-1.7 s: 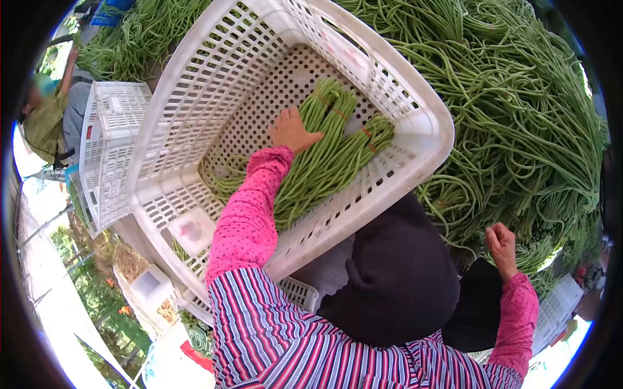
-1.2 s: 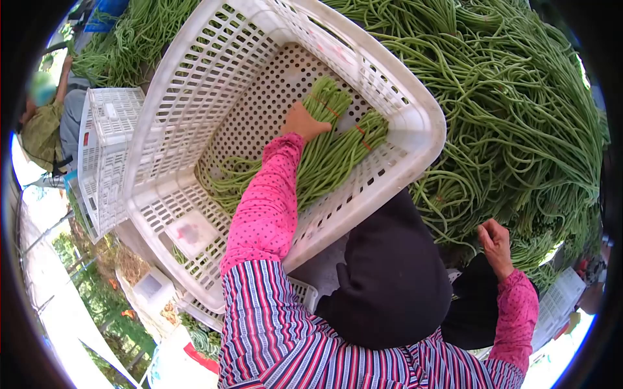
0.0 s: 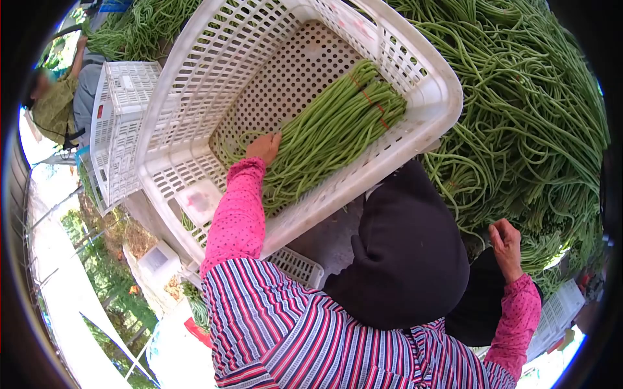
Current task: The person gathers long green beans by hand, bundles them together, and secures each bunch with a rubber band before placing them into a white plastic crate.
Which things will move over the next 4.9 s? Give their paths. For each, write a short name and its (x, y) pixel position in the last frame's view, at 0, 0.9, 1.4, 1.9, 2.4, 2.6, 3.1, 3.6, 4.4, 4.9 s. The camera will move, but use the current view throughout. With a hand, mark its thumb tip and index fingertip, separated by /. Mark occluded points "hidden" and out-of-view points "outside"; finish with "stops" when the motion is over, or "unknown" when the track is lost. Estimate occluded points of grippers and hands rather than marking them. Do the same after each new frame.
banded bundle of long green beans: (310, 122) (303, 122) (304, 122) (316, 110) hidden hidden hidden hidden hidden hidden
banded bundle of long green beans: hidden hidden hidden hidden (560, 114) (560, 114) (560, 114) (572, 114) (529, 177) (504, 207)
left hand: (277, 135)/(270, 142) (254, 140)/(248, 130) (263, 139)/(257, 147) (291, 100)/(284, 94) (335, 91)/(329, 81) (387, 85)/(374, 79) (419, 149)/(429, 99) (427, 155)/(433, 105) (516, 289)/(565, 269) (544, 337)/(557, 313)
right hand: (492, 228)/(495, 233) (486, 225)/(490, 229) (487, 225)/(491, 229) (485, 226)/(487, 228) (486, 241)/(490, 239) (488, 252)/(494, 249) (586, 229)/(590, 228) (593, 198)/(601, 193) (535, 298)/(530, 286) (568, 339)/(556, 319)

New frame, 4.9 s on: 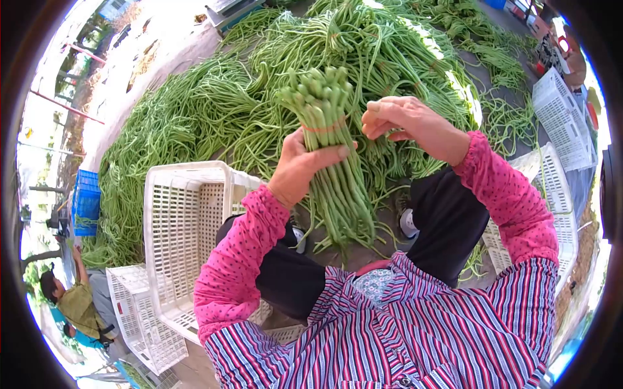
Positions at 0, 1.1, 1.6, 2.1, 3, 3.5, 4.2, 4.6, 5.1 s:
banded bundle of long green beans: (333, 160) (303, 153) (293, 145) (293, 145) (277, 133) (295, 132) (268, 145) (270, 128) (275, 143)
small handful of long green beans: hidden hidden hidden hidden (349, 102) (328, 126) (360, 105) (332, 115) (317, 133)
left hand: (346, 149)/(342, 131) (267, 94)/(287, 97) (258, 95)/(274, 91) (258, 98)/(275, 90) (227, 103)/(238, 90) (265, 95)/(278, 86) (211, 113)/(223, 100) (236, 89)/(247, 80) (240, 99)/(254, 94)
right hand: (375, 100)/(370, 127) (337, 117)/(333, 123) (328, 140)/(331, 135) (329, 122)/(329, 129) (358, 111)/(345, 128) (318, 132)/(320, 125) (358, 114)/(360, 128) (321, 129)/(322, 134) (307, 151)/(309, 155)

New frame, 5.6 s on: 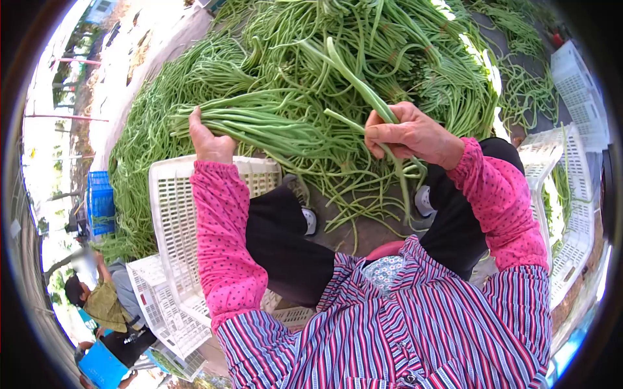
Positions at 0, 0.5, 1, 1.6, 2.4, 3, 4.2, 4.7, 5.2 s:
banded bundle of long green beans: (261, 124) (279, 137) (276, 134) (285, 115) (275, 131) (280, 116) (284, 119) (314, 128) (317, 135)
small handful of long green beans: (382, 109) (387, 88) hidden hidden hidden hidden hidden hidden hidden
a few loose long green beans: hidden hidden hidden hidden hidden hidden (340, 79) (345, 70) (371, 31)
left hand: (195, 107)/(211, 99) (241, 105)/(232, 89) (272, 125)/(251, 95) (244, 80)/(258, 82) (220, 94)/(260, 75) (248, 75)/(260, 77) (249, 80)/(267, 82) (300, 97)/(317, 89) (300, 94)/(331, 101)
right hand: (370, 129)/(374, 143) (373, 100)/(375, 108) unknown

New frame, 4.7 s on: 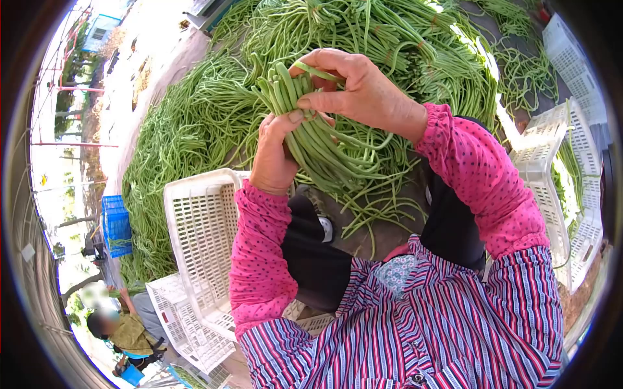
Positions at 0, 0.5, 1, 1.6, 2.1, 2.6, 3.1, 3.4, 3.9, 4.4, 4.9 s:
banded bundle of long green beans: (313, 138) (319, 145) (290, 140) (295, 135) (293, 141) (285, 140) (290, 132) (282, 130) (298, 127) (317, 120) (313, 117)
a few loose long green beans: (336, 80) (353, 38) (329, 121) (354, 118) (334, 99) (339, 116) (335, 126) (372, 86) (485, 36) hidden hidden
left hand: (297, 111)/(313, 101) (297, 107)/(328, 110) (222, 104)/(265, 92) (255, 107)/(269, 96) (250, 113)/(263, 104) (231, 111)/(234, 106) (232, 109)/(237, 103) (217, 123)/(224, 114) (241, 113)/(238, 98) (266, 96)/(280, 76) (277, 107)/(288, 88)
right hand: (306, 104)/(298, 75) (326, 58)/(326, 58) (309, 150)/(316, 127) (316, 117)/(314, 118) (310, 90)/(321, 107) (315, 133)/(326, 127) (319, 140)/(326, 129) (340, 95)/(344, 103) (481, 38)/(485, 43) (353, 108)/(348, 57) (332, 92)/(331, 86)

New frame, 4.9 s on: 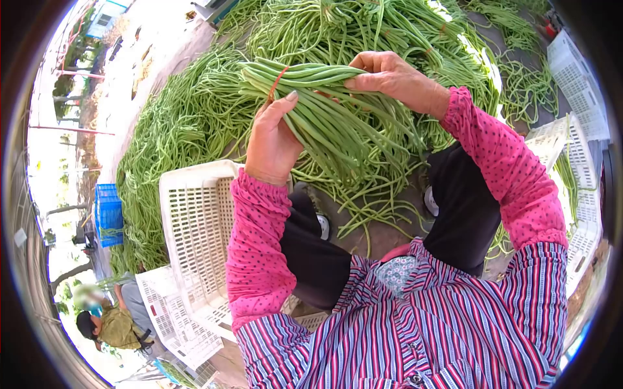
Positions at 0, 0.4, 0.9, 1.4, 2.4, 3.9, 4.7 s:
banded bundle of long green beans: (326, 109) (313, 113) (306, 128) (297, 126) (278, 118) (299, 96) (285, 85)
single long green bean: hidden hidden hidden hidden (358, 123) hidden (360, 51)
left hand: (292, 96)/(303, 79) (284, 87)/(290, 78) (282, 91)/(284, 91) (264, 99)/(266, 97) (219, 104)/(225, 99) (262, 90)/(270, 61) (344, 108)/(332, 85)
right hand: (348, 86)/(346, 81) (329, 132)/(333, 118) (317, 133)/(328, 134) (313, 138)/(328, 143) (366, 125)/(375, 138) (310, 134)/(302, 120) (326, 77)/(311, 69)

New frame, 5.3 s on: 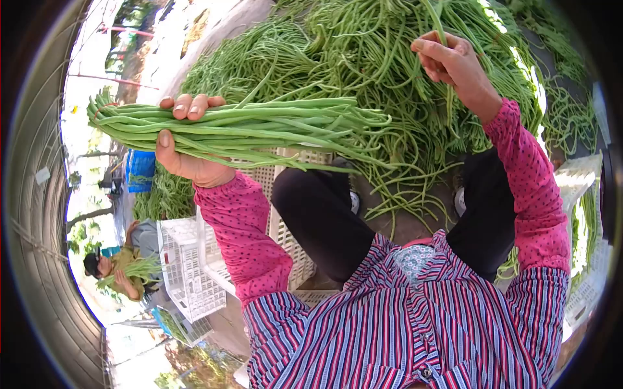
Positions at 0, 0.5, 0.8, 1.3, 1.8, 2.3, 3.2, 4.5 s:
banded bundle of long green beans: (238, 126) (149, 237) (157, 280) (242, 200) (281, 189) (275, 189) stops
single long green bean: (443, 41) (415, 46) (409, 57) (405, 80) (390, 98) (387, 94) hidden hidden
left hand: (165, 141)/(166, 104) (99, 286)/(90, 266) (121, 302)/(114, 290) (268, 216)/(267, 203) (309, 206)/(304, 195) (308, 204)/(299, 197) (259, 183)/(269, 183) (293, 183)/(279, 180)
right hand: (419, 44)/(414, 49) (407, 64)/(410, 68) (411, 75)/(415, 78) (414, 94)/(420, 99) (400, 109)/(405, 110) (396, 102)/(403, 103) (591, 180)/(595, 176) (399, 10)/outside

